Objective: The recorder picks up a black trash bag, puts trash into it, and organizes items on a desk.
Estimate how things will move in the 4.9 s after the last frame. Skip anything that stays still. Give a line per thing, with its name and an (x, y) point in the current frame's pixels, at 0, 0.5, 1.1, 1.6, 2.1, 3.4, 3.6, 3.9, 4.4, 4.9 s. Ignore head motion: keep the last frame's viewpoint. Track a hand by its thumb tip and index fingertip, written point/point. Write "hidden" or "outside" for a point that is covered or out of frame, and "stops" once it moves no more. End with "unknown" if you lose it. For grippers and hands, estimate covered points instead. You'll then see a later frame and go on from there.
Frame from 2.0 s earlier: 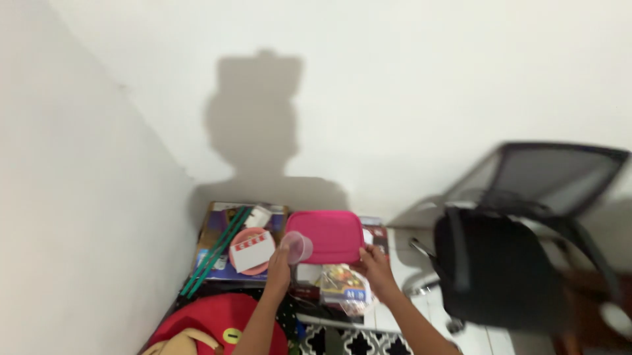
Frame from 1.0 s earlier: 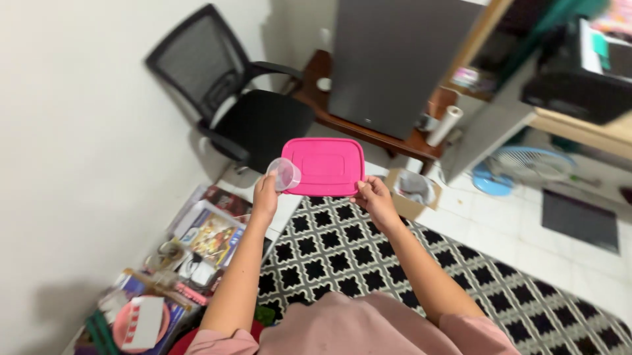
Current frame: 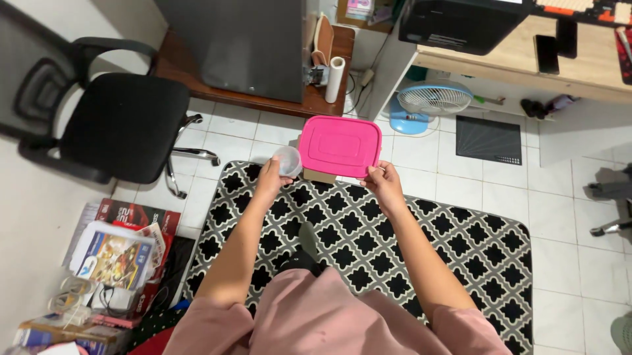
pink plastic lid: (340, 146) (340, 130) (321, 129) (315, 132) (313, 141) (314, 133) (314, 129) (320, 121) (332, 101) (355, 85)
small clear plastic cup: (287, 162) (296, 147) (309, 146) (309, 145) hidden hidden hidden hidden hidden hidden
white plastic bag: (324, 154) (324, 154) (324, 154) (324, 154) (313, 144) (318, 127) (319, 123) (323, 114) (340, 92) (374, 75)
left hand: (274, 155)/(287, 157) (290, 143)/(294, 145) (309, 146)/(307, 145) (311, 147)/(303, 144) (308, 158)/(304, 152) (288, 131)/(286, 130) (290, 127)/(285, 126) (290, 115)/(286, 116) (302, 84)/(300, 70) (319, 69)/(321, 45)
right hand: (371, 166)/(371, 164) (358, 144)/(361, 142) (336, 139)/(338, 136) (322, 138)/(323, 135) (324, 150)/(324, 147) (346, 129)/(350, 123) (348, 126)/(352, 119) (358, 116)/(362, 109) (384, 87)/(391, 70) (442, 69)/(443, 49)

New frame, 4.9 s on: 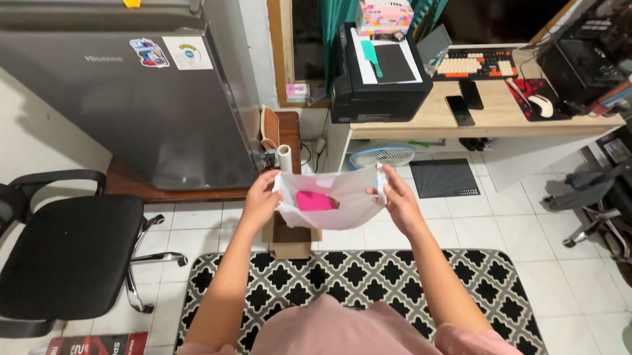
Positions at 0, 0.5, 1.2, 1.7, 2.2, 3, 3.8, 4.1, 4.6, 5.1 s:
pink plastic lid: (315, 202) (322, 200) (334, 197) (341, 203) (353, 207) (369, 225) (323, 236) (312, 239) (297, 240) (293, 238)
white plastic bag: (329, 199) (340, 197) (344, 190) (357, 199) (389, 209) (388, 227) (334, 241) (317, 236) (296, 233) (297, 231)
left hand: (280, 194)/(278, 173) (291, 182)/(289, 161) (301, 179)/(303, 158) (311, 185)/(312, 164) (338, 189)/(337, 166) (327, 232)/(322, 207) (283, 232)/(282, 220) (276, 236)/(273, 223) (270, 242)/(267, 229) (275, 236)/(272, 227)
right hand: (385, 186)/(382, 166) (405, 180)/(397, 164) (410, 191)/(406, 174) (425, 194)/(417, 180) (430, 210)/(432, 193) (424, 241)/(442, 199) (385, 230)/(376, 200) (361, 235)/(353, 203) (333, 240)/(326, 215) (330, 240)/(327, 216)

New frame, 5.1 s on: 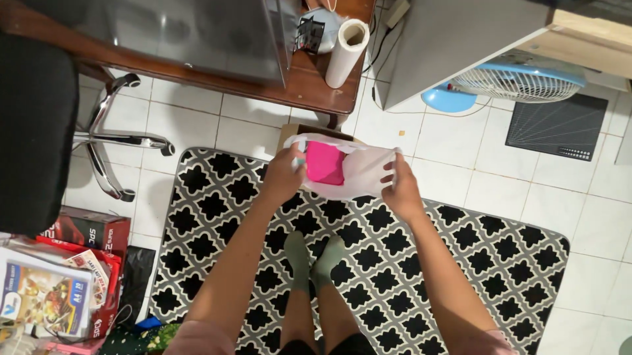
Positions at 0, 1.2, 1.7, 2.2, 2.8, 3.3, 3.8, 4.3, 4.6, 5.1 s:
white plastic bag: (341, 168) (327, 165) (330, 162) (328, 157) (335, 159) (346, 152) stops
left hand: (302, 164)/(300, 149) (291, 170)/(292, 153) (305, 160)/(304, 154) (296, 170)/(293, 158) (319, 169)/(318, 158) (327, 186)/(318, 171) (460, 125)/(455, 97) outside unknown
right hand: (389, 190)/(395, 149) (359, 183)/(353, 159) (348, 176)/(339, 169) (340, 176)/(352, 163) (348, 176)/(351, 162) (394, 206)/(398, 194) outside outside unknown

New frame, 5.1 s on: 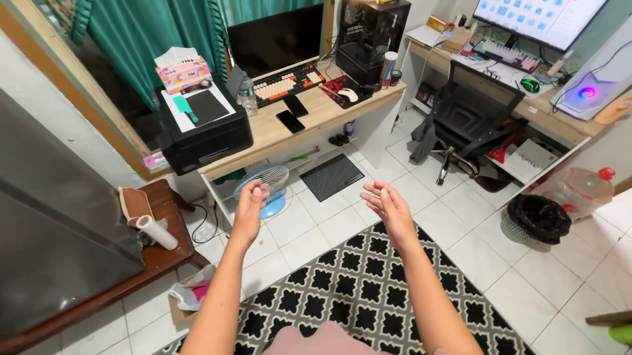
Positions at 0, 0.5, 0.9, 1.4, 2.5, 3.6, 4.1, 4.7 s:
water bottle with teal cap: (247, 98) (247, 98) (247, 98) (247, 98) (247, 98) (253, 84) stops
left hand: (257, 190)/(261, 181) (278, 147)/(279, 143) (280, 105)/(281, 104) (278, 76)/(275, 78) (254, 55)/(249, 59) (242, 62)/(242, 70) (250, 83)/(242, 79) (265, 68)/(256, 71)
right hand: (385, 190)/(374, 183) (389, 140)/(378, 137) (369, 92)/(360, 92) (348, 53)/(339, 56) (266, 52)/(259, 61) (252, 62)/(245, 49) (260, 55)/(253, 49) (253, 39)/(246, 38)

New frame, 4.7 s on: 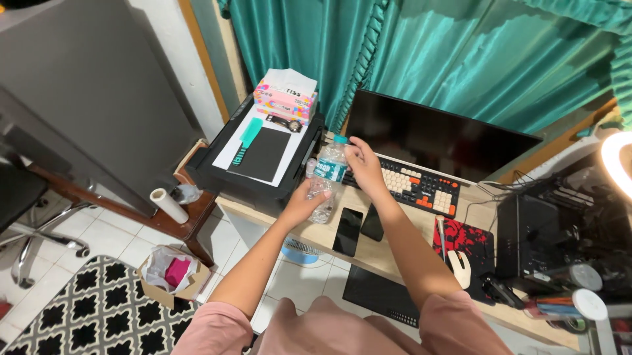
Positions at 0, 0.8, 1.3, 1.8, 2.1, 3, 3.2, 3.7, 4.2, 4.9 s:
water bottle with teal cap: (328, 179) (220, 245) (159, 292) (146, 303) (153, 293) (166, 278) (161, 276) hidden hidden hidden
left hand: (329, 194)/(325, 182) (219, 264)/(215, 255) (152, 320)/(146, 304) (146, 325)/(139, 314) (158, 310)/(153, 306) (161, 279)/(164, 281) (161, 278)/(167, 280) (145, 277)/(153, 275) (86, 235)/(103, 221) (146, 186)/(169, 170)
right hand: (347, 151)/(349, 139) (229, 283)/(220, 264) (152, 333)/(155, 313) (139, 333)/(156, 313) (149, 308)/(159, 302) (171, 274)/(173, 277) (168, 277)/(169, 280) (164, 269)/(165, 270) (148, 218)/(148, 211) (252, 197)/(249, 186)

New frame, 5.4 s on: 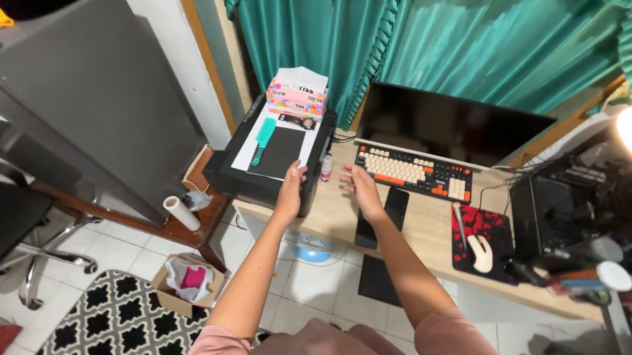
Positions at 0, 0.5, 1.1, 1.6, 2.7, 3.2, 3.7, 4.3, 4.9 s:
white plastic bag: (189, 278) (189, 278) (189, 278) (189, 278) (189, 278) (189, 278) (189, 278) (188, 293) (188, 288)
small white and pink bottle: (326, 168) (326, 168) (336, 170) (344, 173) (178, 257) (175, 285) (217, 312) (213, 293) hidden
left hand: (293, 169)/(300, 161) (330, 163)/(335, 163) (332, 165)/(336, 164) (335, 182)/(331, 174) (96, 294)/(122, 293) (105, 319)/(118, 307) (186, 327)/(180, 322) (188, 310)/(182, 306) (185, 306)/(183, 303)
right hand: (355, 168)/(344, 166) (349, 155)/(341, 154) (339, 168)/(342, 154) (358, 152)/(357, 145) (171, 262)/(166, 252) (155, 291)/(156, 279) (194, 314)/(197, 304) (196, 297)/(196, 288) (205, 304)/(205, 292)

